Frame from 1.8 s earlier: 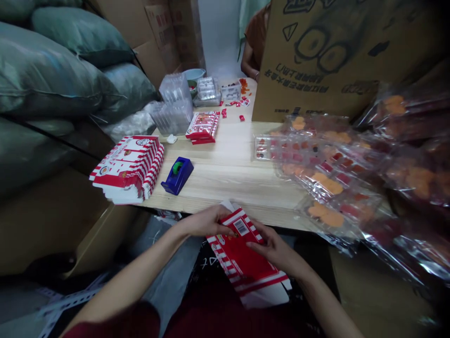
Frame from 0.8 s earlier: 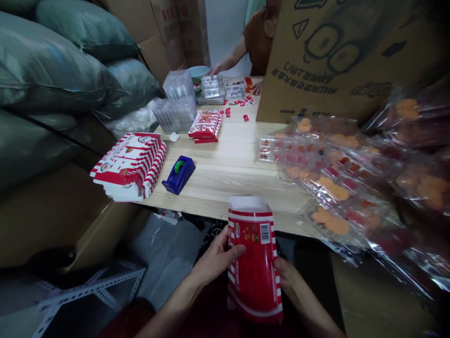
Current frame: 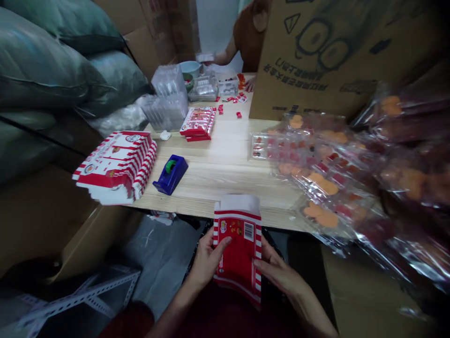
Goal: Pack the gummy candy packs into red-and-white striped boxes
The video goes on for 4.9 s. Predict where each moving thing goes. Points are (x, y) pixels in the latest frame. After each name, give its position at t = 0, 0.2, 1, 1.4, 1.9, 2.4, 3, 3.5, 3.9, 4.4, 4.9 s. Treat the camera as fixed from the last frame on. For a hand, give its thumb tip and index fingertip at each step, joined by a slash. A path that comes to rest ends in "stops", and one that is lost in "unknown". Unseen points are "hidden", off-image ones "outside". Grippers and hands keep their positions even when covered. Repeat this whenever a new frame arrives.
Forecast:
red-and-white striped box: (238, 250) (241, 249) (238, 256) (238, 260) (238, 259) (239, 263) (242, 262) (239, 260) stops
left hand: (231, 236)/(230, 228) (230, 239)/(228, 228) (213, 225)/(208, 211) (215, 228)/(218, 225) (218, 222)/(213, 208) (223, 227)/(230, 220) (229, 224)/(237, 218) (231, 224)/(243, 219) (232, 219)/(240, 217) (231, 216)/(238, 215) (239, 221)/(243, 217)
right hand: (255, 261)/(248, 228) (261, 262)/(251, 231) (260, 241)/(259, 214) (260, 243)/(256, 227) (252, 225)/(257, 226) (254, 224)/(250, 222) (251, 224)/(243, 220) (249, 222)/(240, 213) (252, 223)/(244, 216) (259, 222)/(249, 214) (257, 225)/(247, 218)

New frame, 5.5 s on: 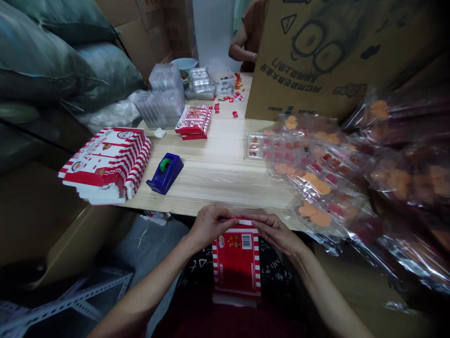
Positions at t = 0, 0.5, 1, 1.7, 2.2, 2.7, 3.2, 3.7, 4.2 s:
left hand: (239, 220)/(238, 220) (242, 222)/(241, 225) (221, 223)/(226, 221) (220, 234)/(226, 227) (223, 245)/(225, 229) (235, 231)/(232, 234) (230, 236)/(234, 232) stops
right hand: (253, 223)/(244, 216) (252, 223)/(242, 216) (255, 224)/(246, 218) (257, 229)/(249, 224) (258, 230)/(249, 226) (258, 231)/(249, 226) (259, 231)/(251, 228) (249, 229)/(250, 233) (257, 232)/(253, 234)

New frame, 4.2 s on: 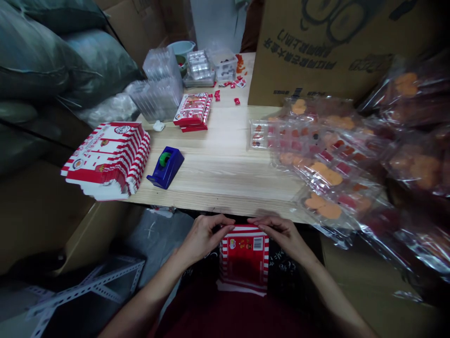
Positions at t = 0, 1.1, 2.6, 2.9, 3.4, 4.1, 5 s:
red-and-white striped box: (244, 258) (236, 258) (228, 247) (208, 239) (211, 232) (242, 215) (241, 179)
clear gummy candy pack: (276, 135) (276, 135) (276, 135) (276, 135) (276, 135) hidden (276, 125)
left hand: (232, 227)/(237, 225) (216, 229)/(227, 221) (149, 191)/(152, 194) (203, 234)/(196, 211) (206, 222)/(189, 208) (218, 215)/(218, 205) (256, 122)/(254, 126)
right hand: (260, 226)/(256, 228) (259, 235)/(256, 235) (251, 232)/(245, 220) (228, 244)/(210, 236) (230, 237)/(213, 228) (278, 196)/(276, 188) (269, 183)/(269, 173)

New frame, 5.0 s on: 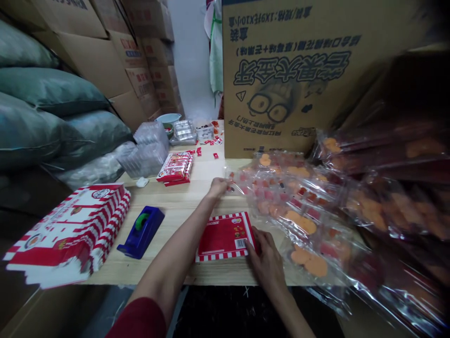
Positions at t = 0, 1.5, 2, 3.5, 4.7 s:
red-and-white striped box: (224, 237) (227, 250) (227, 250) (225, 251) (225, 255)
clear gummy candy pack: (247, 181) (100, 323) (125, 302) (140, 280) (125, 286)
left hand: (232, 176)/(231, 179) (131, 297)/(145, 273) (144, 292)/(155, 277) (154, 261)/(156, 248) (144, 263)/(155, 250)
right hand: (251, 240)/(251, 227) (225, 278)/(205, 230) (226, 281)/(205, 233) (221, 276)/(205, 239) (224, 283)/(204, 238)

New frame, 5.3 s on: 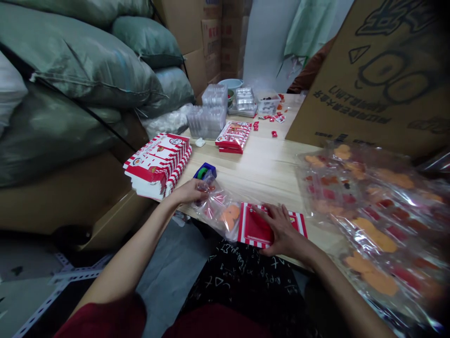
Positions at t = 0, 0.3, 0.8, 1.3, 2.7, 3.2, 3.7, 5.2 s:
red-and-white striped box: (271, 226) (273, 227) (273, 228) (266, 247) (265, 301) (269, 303) (263, 303) (268, 300)
clear gummy candy pack: (218, 208) (222, 207) (226, 213) (233, 220) (272, 263) (272, 274) (264, 271) hidden
left hand: (209, 198)/(213, 194) (212, 197)/(214, 192) (222, 208)/(220, 199) (227, 223)/(222, 202) (263, 275)/(273, 271) (265, 279)/(278, 265) (244, 267)/(249, 261) (251, 258)/(248, 264)
right hand: (262, 248)/(253, 207) (263, 247)/(254, 208) (259, 245)/(255, 206) (248, 266)/(259, 223) (264, 290)/(265, 269) (282, 287)/(279, 279) (277, 286)/(273, 279) (290, 282)/(287, 273)

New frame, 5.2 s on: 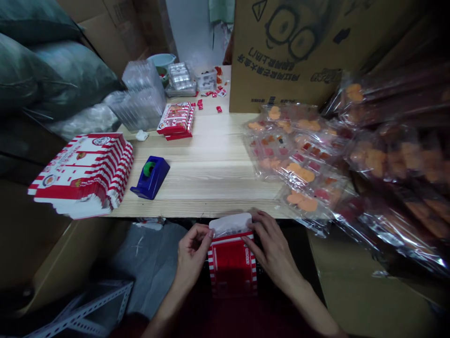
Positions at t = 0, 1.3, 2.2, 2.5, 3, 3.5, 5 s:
left hand: (213, 232)/(212, 238) (216, 236)/(222, 228) (221, 238)/(227, 234) (224, 234)/(229, 223) (225, 229)/(230, 224) (219, 238)/(231, 230) (219, 243)/(223, 232)
right hand: (247, 237)/(244, 230) (253, 234)/(251, 228) (250, 232)/(244, 235) (243, 231)/(234, 223) (242, 227)/(236, 223) (251, 237)/(238, 228) (247, 241)/(237, 236)

